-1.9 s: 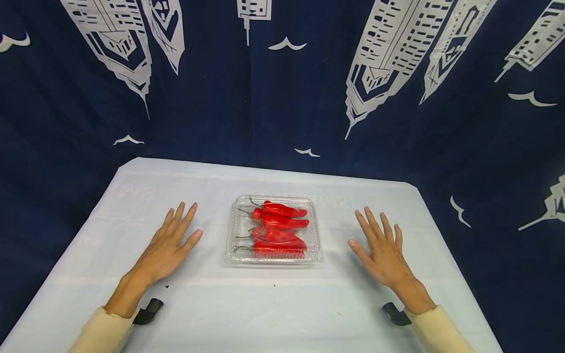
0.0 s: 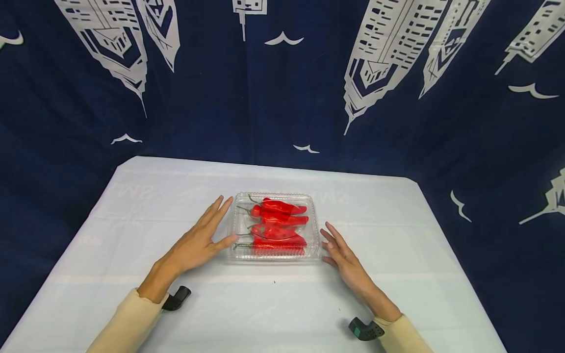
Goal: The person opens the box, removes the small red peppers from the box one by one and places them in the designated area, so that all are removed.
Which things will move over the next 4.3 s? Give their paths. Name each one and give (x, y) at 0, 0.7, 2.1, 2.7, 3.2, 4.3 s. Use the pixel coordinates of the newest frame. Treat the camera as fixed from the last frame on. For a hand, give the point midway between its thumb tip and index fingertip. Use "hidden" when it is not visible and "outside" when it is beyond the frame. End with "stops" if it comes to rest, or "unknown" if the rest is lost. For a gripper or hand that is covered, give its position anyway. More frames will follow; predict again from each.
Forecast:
left hand: (240, 219) (238, 234) (249, 234) stops
right hand: (332, 233) (330, 232) (332, 252) (329, 256) stops

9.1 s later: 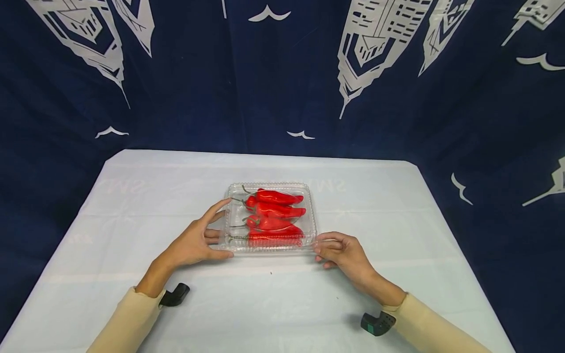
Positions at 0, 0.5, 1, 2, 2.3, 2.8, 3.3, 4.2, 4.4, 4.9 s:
clear plastic clamshell box: (270, 219) (270, 218) (269, 217) (269, 213) (269, 206) (269, 198) stops
left hand: (237, 228) (235, 233) (234, 226) (232, 177) (229, 165) (229, 154) (231, 164) (224, 169) (222, 170) (230, 179)
right hand: (321, 246) (322, 246) (322, 247) (322, 247) (322, 247) (322, 248) (322, 248) (325, 237) (324, 233) (320, 228)

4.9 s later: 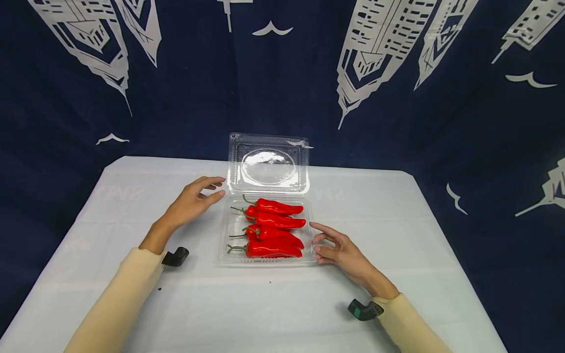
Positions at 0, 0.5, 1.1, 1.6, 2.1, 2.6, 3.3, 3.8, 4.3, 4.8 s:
small red pepper: (278, 208) (278, 208) (278, 208) (279, 207) (279, 208) (280, 208) (279, 207) (278, 206) (259, 196) (216, 192)
left hand: (231, 186) (249, 199) (273, 200) (284, 207) (282, 209) (283, 210) (280, 210) (282, 210) (262, 199) (223, 195)

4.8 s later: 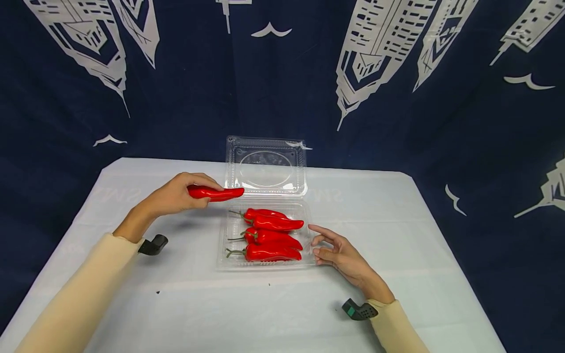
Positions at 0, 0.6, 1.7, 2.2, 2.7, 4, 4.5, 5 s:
small red pepper: (215, 194) (176, 205) (164, 212) (164, 213) (163, 214) (157, 216) stops
left hand: (222, 196) (184, 206) (172, 215) (175, 217) (175, 218) (228, 196) (260, 210) (277, 221)

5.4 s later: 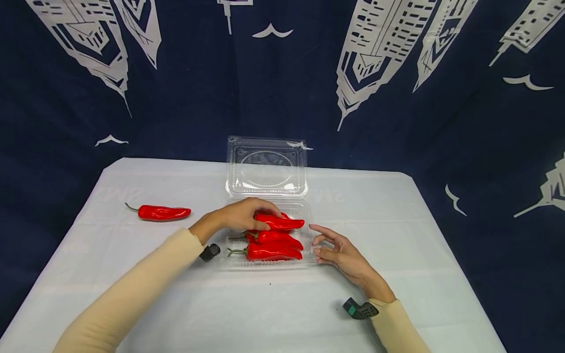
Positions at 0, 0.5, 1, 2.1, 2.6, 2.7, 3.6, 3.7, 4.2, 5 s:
small red pepper: (278, 223) (279, 223) (278, 224) (259, 210) (230, 201) (222, 198) (177, 194) (176, 193) (174, 201) (169, 203)
left hand: (281, 223) (283, 224) (284, 227) (264, 213) (240, 204) (231, 201) (184, 193) (183, 194) (181, 200) (175, 203)

